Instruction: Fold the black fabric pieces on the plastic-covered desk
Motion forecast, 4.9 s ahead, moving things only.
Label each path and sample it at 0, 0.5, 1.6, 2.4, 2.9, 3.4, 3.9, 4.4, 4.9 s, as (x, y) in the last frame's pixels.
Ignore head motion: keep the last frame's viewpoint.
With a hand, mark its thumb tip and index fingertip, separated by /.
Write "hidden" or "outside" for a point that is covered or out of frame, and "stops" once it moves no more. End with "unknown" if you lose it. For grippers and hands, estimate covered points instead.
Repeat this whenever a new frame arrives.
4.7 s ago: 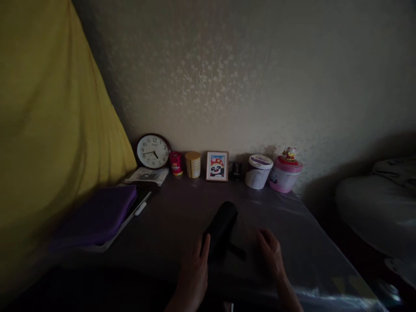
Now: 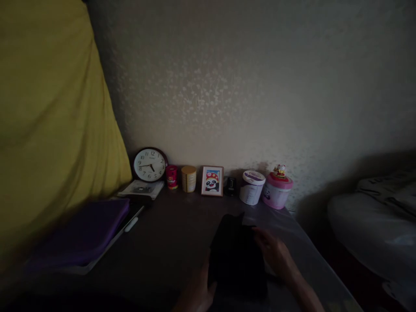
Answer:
right hand: (258, 239)/(251, 231) (237, 228)/(229, 226) (219, 232)/(215, 232) (219, 241)/(215, 242) (227, 228)/(223, 227) (220, 233)/(218, 236) (259, 241)/(258, 239) (256, 247)/(256, 246) (246, 244)/(246, 238)

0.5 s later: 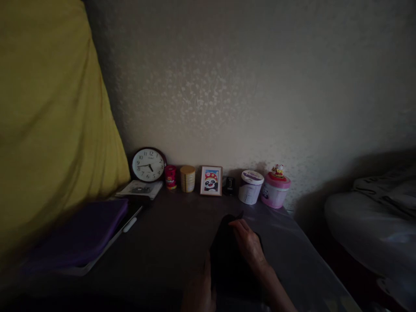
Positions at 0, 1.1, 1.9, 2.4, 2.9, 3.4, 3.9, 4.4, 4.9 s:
black folding umbrella: (233, 258) (233, 256) (232, 255) (232, 256) (231, 256) (231, 255) (231, 255) (229, 253) (227, 252)
left hand: (209, 289)/(208, 253) (215, 294)/(219, 257) (215, 292)/(218, 254) (215, 292)/(218, 253) (214, 293)/(212, 254) (216, 283)/(209, 254) stops
right hand: (236, 228)/(228, 226) (218, 232)/(214, 231) (218, 240)/(214, 242) (226, 227)/(222, 226) (219, 233)/(216, 236) (258, 240)/(256, 239) (255, 246)/(254, 245) (245, 243)/(245, 237) (222, 231)/(224, 223)

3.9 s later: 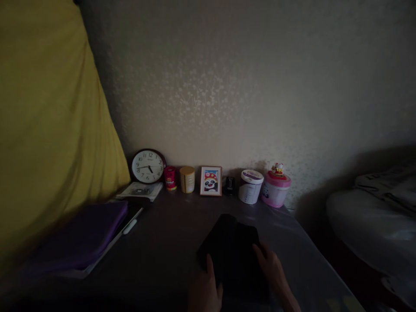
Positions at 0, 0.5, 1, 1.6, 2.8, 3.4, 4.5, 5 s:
right hand: (255, 246)/(255, 245) (244, 243)/(245, 237) (222, 232)/(224, 223) (211, 238)/(214, 228) (217, 247)/(210, 246) (222, 218)/(218, 218) (252, 237)/(248, 239) (237, 225)/(235, 227)

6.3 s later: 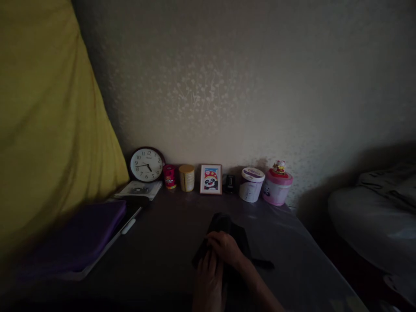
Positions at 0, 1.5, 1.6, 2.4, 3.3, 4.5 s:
left hand: (222, 279)/(222, 256) (224, 287)/(221, 254) (225, 288)/(220, 254) (215, 294)/(219, 253) (209, 296)/(216, 253) (209, 295)/(210, 260)
right hand: (210, 239)/(205, 242) (251, 237)/(248, 236) (250, 238)/(246, 237) (245, 236)/(242, 240) (228, 221)/(228, 219) (213, 238)/(208, 234)

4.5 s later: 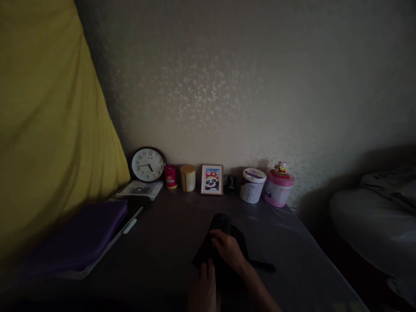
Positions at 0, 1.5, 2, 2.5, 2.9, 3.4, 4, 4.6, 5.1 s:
black folding umbrella: (224, 251) (228, 244) (226, 249) (224, 253) (230, 255) (227, 252) stops
left hand: (209, 297)/(211, 261) (203, 276)/(201, 250) unknown
right hand: (214, 239)/(209, 234) (252, 225)/(247, 227) unknown

